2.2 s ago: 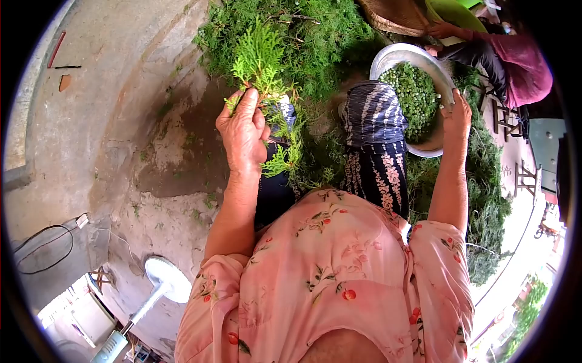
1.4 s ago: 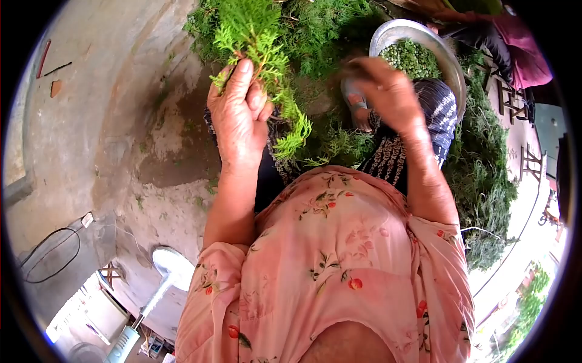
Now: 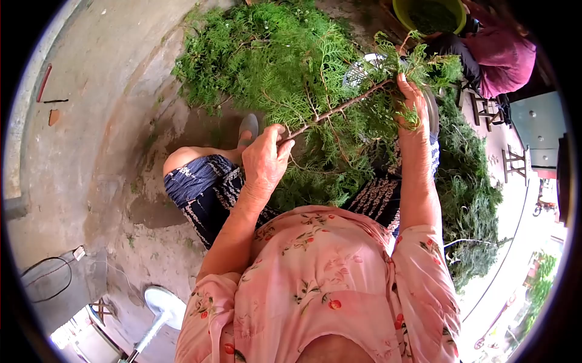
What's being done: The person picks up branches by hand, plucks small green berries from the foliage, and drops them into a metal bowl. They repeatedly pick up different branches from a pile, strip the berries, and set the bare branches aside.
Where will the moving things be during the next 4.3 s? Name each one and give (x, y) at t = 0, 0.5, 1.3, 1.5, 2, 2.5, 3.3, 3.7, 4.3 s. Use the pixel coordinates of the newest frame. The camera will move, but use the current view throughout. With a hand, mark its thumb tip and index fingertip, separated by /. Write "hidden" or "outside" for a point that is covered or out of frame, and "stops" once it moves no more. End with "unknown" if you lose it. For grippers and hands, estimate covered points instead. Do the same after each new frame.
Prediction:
green cypress branch with a long pale stem: (335, 107) (316, 86) (253, 86) (252, 88) (263, 89) (283, 85) (304, 87) (338, 60) (522, 166)
left hand: (291, 140)/(283, 130) (276, 136)/(276, 126) (255, 119)/(267, 114) (256, 120)/(270, 109) (276, 134)/(286, 131) (292, 145)/(299, 140) (293, 135)/(302, 134) (292, 143)/(294, 139) (298, 147)/(301, 145)
right hand: (403, 73)/(401, 78) (406, 80)/(401, 74) (303, 147)/(299, 145) (286, 162)/(285, 155) (290, 168)/(284, 164) (297, 180)/(299, 173) (302, 170)/(302, 170) (329, 137)/(338, 139) (497, 173)/(495, 174)

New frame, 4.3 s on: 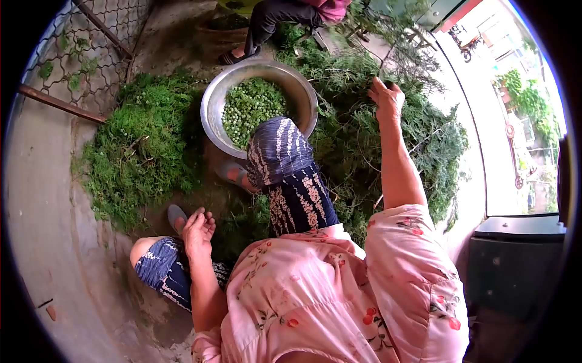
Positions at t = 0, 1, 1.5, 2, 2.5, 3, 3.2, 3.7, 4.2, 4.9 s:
bushy cypress branch with berries and a brown stem: (138, 141) (138, 141) (138, 141) (138, 141) (138, 141) (138, 141) (131, 159) (124, 165) (137, 173) (116, 177)
left hand: (201, 214)/(202, 209) (195, 220)/(197, 216) (178, 219)/(180, 214) (164, 169)/(168, 165) (157, 165)/(152, 155) (141, 163)/(140, 158) (142, 158)/(140, 150) (140, 152)/(136, 148) (145, 161)/(142, 157) (141, 161)/(138, 160)
right hand: (377, 76)/(377, 79) (277, 162)/(274, 162) (263, 111)/(261, 109) (183, 108)/(183, 110) (159, 129)/(163, 129) (145, 137)/(148, 124) (142, 147)/(148, 142) (134, 166)/(141, 162) (159, 155)/(164, 149) (132, 172)/(135, 170)

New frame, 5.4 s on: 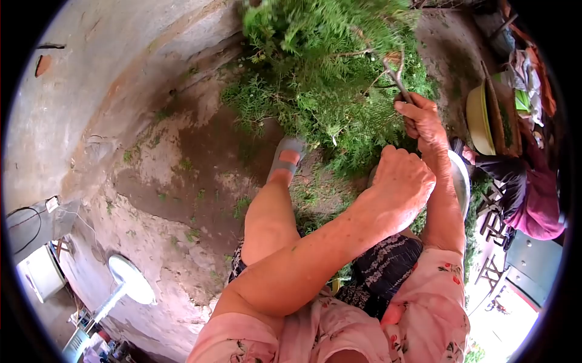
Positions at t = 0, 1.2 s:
bushy cypress branch with berries and a brown stem: (341, 32) (318, 65)
left hand: (410, 191)/(412, 184) (416, 175)/(418, 165)
right hand: (398, 103)/(396, 102) (371, 102)/(376, 88)

